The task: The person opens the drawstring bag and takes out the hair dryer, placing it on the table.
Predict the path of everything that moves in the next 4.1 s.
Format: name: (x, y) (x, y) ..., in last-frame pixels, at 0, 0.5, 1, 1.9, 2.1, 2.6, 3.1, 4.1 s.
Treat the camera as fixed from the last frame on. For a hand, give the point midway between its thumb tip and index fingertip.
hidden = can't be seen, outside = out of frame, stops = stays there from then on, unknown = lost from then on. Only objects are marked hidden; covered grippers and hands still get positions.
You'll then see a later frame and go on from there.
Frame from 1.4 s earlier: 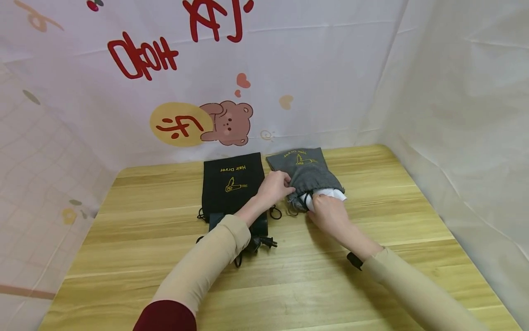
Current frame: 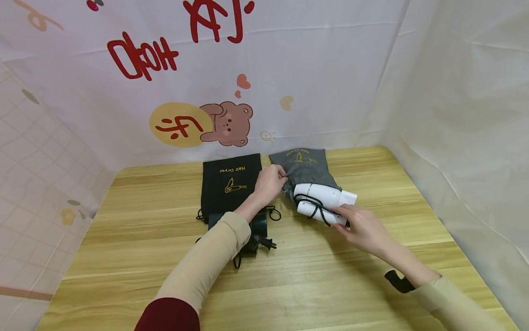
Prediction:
white hair dryer with black cord: (323, 202) (327, 204) (321, 219) (313, 230) stops
left hand: (288, 178) (290, 175) (290, 182) (288, 194) (288, 195) (288, 198) stops
right hand: (333, 219) (343, 223) (336, 236) (333, 244) stops

